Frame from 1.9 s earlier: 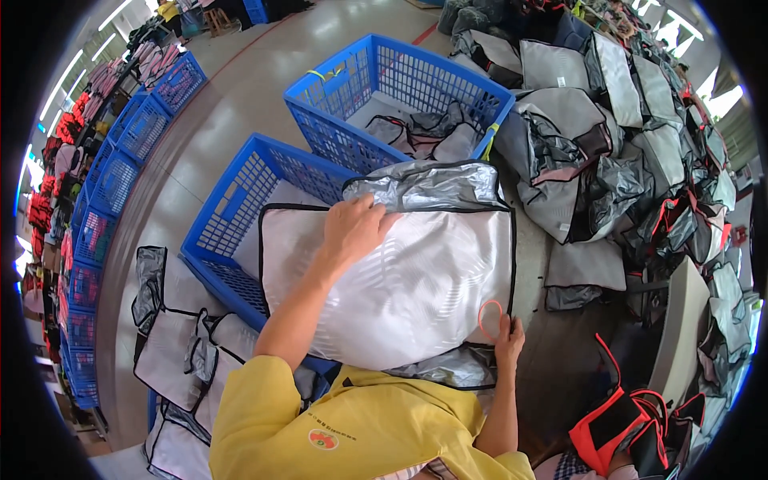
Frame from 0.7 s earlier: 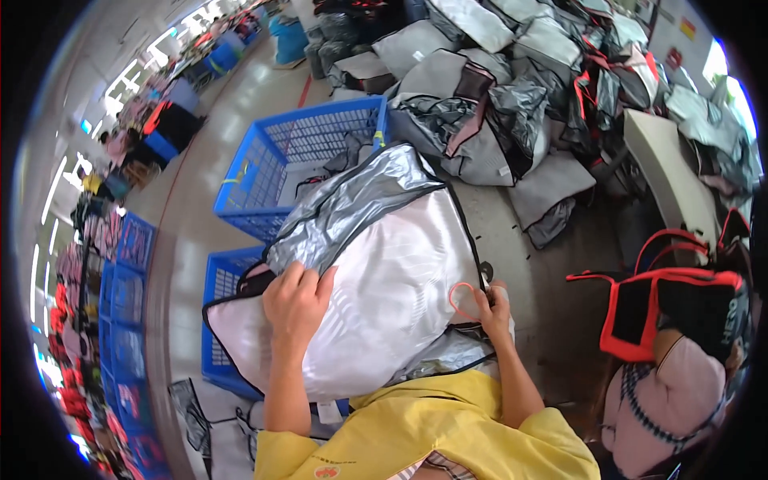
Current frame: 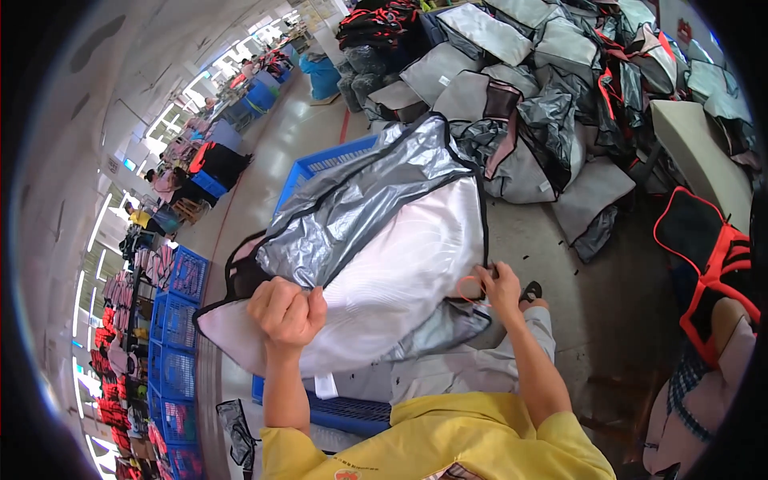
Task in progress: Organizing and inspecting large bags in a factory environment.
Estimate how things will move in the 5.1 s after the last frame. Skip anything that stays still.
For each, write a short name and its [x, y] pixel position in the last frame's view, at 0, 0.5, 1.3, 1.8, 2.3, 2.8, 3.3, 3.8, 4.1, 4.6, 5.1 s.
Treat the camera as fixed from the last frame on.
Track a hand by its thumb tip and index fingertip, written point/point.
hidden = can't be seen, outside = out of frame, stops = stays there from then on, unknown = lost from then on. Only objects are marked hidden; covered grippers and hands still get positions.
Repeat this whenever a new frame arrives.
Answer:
silver and pink bag with black trim: [366, 252] [388, 268] [399, 267] [393, 273] [381, 278] [413, 323] [405, 311] [416, 315] [409, 311] [410, 333] [412, 329]
small metal thread snips: hidden hidden hidden hidden [502, 239] [564, 342] hidden hidden hidden hidden hidden
left hand: [321, 285]/[303, 309] [377, 348]/[368, 362] [376, 285]/[375, 286] [364, 292]/[358, 286] [331, 344]/[332, 342] [384, 407]/[384, 402] [352, 315]/[347, 302] [343, 334]/[340, 333] [349, 349]/[345, 346] [401, 396]/[402, 389] [404, 397]/[404, 392]
right hand: [485, 267]/[493, 271] [449, 292]/[454, 289] [444, 348]/[442, 345] [476, 254]/[469, 248] [488, 239]/[488, 239] [554, 338]/[546, 336] [519, 363]/[510, 363] [512, 340]/[514, 330] [496, 295]/[491, 288] [542, 313]/[534, 311] [537, 312]/[530, 311]

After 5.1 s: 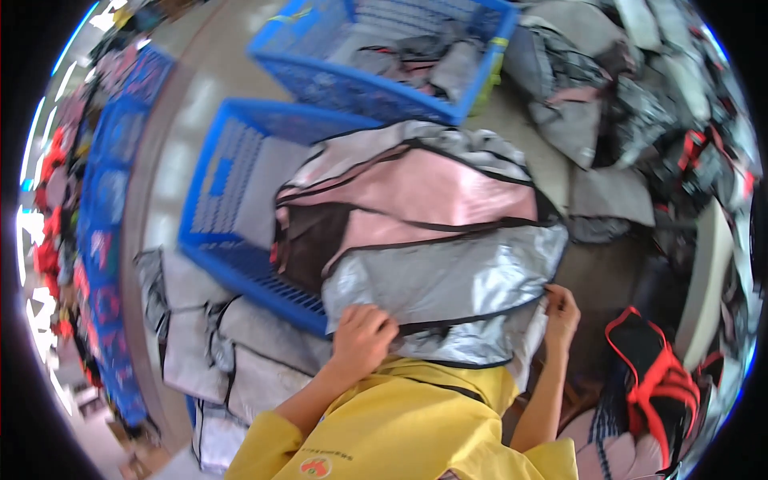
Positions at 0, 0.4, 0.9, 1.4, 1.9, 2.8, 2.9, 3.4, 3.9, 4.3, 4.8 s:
silver and pink bag with black trim: [420, 240] [434, 234] [426, 241] [411, 238] [406, 241] [429, 242] [437, 240] [428, 193] [437, 201] [490, 219] [458, 224]
left hand: [389, 334]/[392, 326] [387, 326]/[389, 320] [389, 325]/[391, 321] [395, 330]/[400, 322] [407, 335]/[409, 330] [292, 207]/[289, 200] [256, 209]/[248, 194] [315, 272]/[319, 250] [382, 242]/[386, 230] [435, 275]/[449, 274] [443, 370]/[437, 359]
right hand: [553, 292]/[548, 287] [547, 296]/[544, 289] [547, 297]/[545, 289] [558, 291]/[553, 284] [580, 218]/[580, 208] [562, 247]/[562, 253] [594, 252]/[592, 259] [510, 275]/[512, 275] [503, 282]/[504, 281] [499, 275]/[500, 275] [505, 301]/[505, 291]

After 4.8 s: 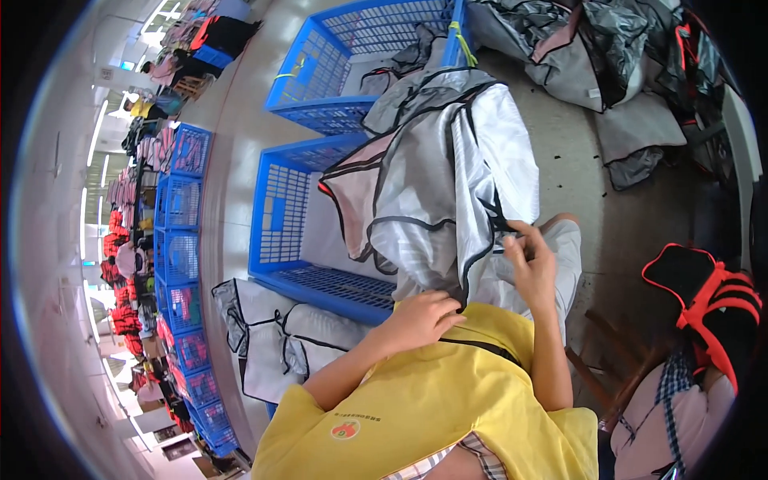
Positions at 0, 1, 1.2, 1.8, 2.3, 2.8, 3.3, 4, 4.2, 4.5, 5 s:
silver and pink bag with black trim: [438, 180] [437, 177] [434, 174] [438, 173] [435, 170] [438, 168] [445, 165] stops
small metal thread snips: hidden [546, 250] [549, 244] [492, 218] [499, 219] [496, 220] [479, 237] [476, 246] stops
left hand: [460, 319]/[454, 311] [390, 233]/[388, 228] [403, 234]/[403, 226] [393, 248]/[398, 243] [375, 258]/[376, 250] [444, 239]/[452, 228] [436, 245]/[441, 236] [440, 253]/[440, 243] [439, 254]/[439, 247] [437, 255]/[442, 254] [444, 256]/[445, 259]
right hand: [507, 241]/[507, 233] [534, 243]/[532, 236] [528, 235]/[528, 229] [473, 217]/[471, 209] [482, 217]/[478, 210] [479, 215]/[474, 213] [462, 236]/[452, 248] [459, 242]/[455, 252] [457, 244]/[454, 256] [453, 249]/[458, 259] [456, 254]/[458, 265]

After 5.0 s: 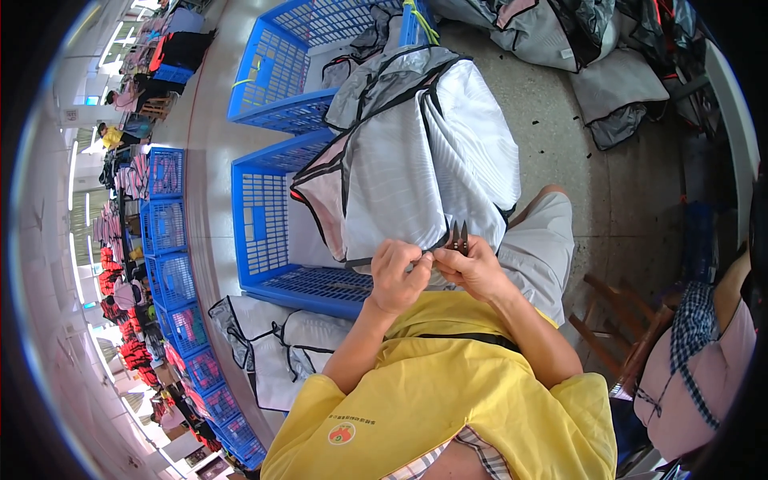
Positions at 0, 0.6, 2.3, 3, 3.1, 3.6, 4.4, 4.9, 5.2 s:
silver and pink bag with black trim: [414, 158] [415, 158] [411, 161] [412, 158] [412, 157] [412, 157] [387, 166] [375, 166] [383, 167]
small metal thread snips: [458, 239] [461, 237] [460, 221] [456, 222] [456, 222] [453, 224] [457, 225] [447, 227] [449, 235]
left hand: [426, 255]/[427, 260] [433, 270]/[432, 270] [422, 245]/[440, 254] [420, 248]/[435, 254] [419, 248]/[435, 255] [398, 238]/[422, 252] [369, 217]/[392, 224] [363, 201]/[389, 214] [358, 208]/[383, 216]
right hand: [437, 251]/[442, 261] [438, 247]/[443, 258] [450, 217]/[449, 245] [444, 218]/[444, 245] [443, 219]/[444, 244] [439, 219]/[442, 245] [443, 224]/[441, 237] [434, 222]/[429, 216] [434, 229]/[432, 225]

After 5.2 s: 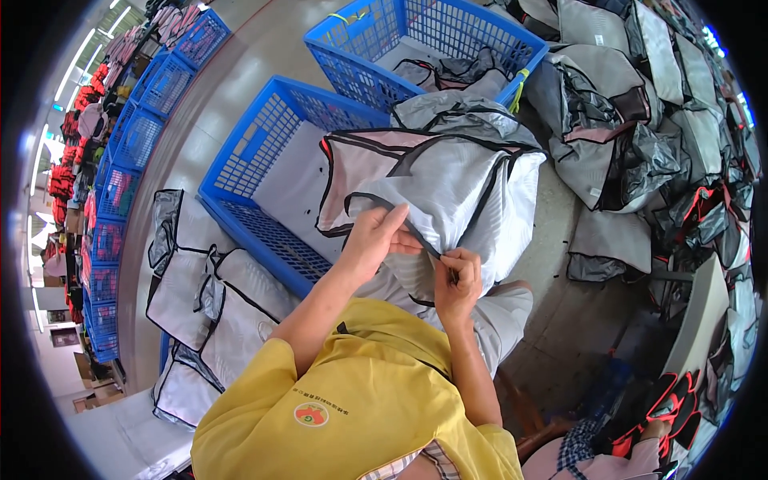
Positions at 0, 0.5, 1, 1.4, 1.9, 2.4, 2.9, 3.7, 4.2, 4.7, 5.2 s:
small metal thread snips: [452, 275] [446, 276] [438, 273] [501, 267] [443, 258] [443, 258] [441, 255] [449, 261] [463, 285] [465, 267] [463, 268]
left hand: [403, 206]/[414, 226] [425, 251]/[425, 251] [421, 256]/[418, 252] [425, 252]/[426, 257] [427, 253]/[427, 259] [428, 252]/[428, 258] [423, 235]/[432, 263] [427, 237]/[428, 267] [441, 242]/[438, 276] [434, 256]/[437, 257] [432, 260]/[434, 263]
right hand: [441, 262]/[447, 259] [441, 265]/[446, 258] [441, 270]/[441, 256] [484, 256]/[478, 253] [443, 268]/[454, 246] [443, 266]/[453, 246] [443, 263]/[450, 244] [443, 263]/[450, 244] [467, 268]/[471, 247] [456, 270]/[465, 257] [454, 270]/[463, 259]

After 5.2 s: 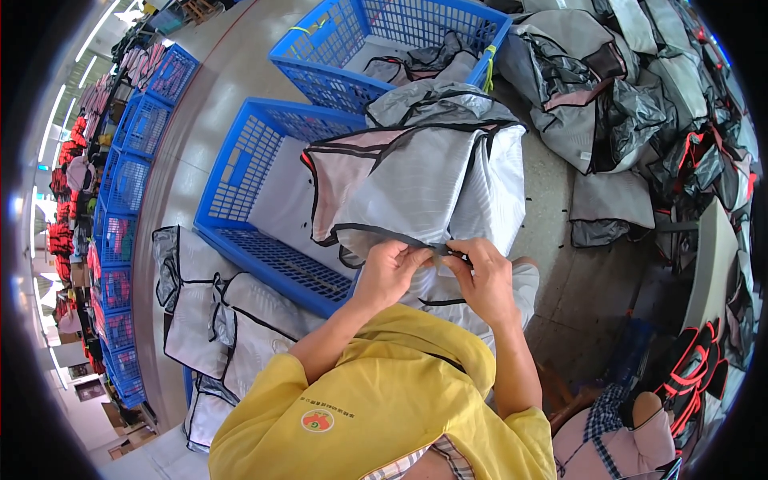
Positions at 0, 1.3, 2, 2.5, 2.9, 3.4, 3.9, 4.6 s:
small metal thread snips: [457, 254] [457, 248] [473, 248] [456, 256] [472, 254] [453, 264] [459, 257] [461, 253]

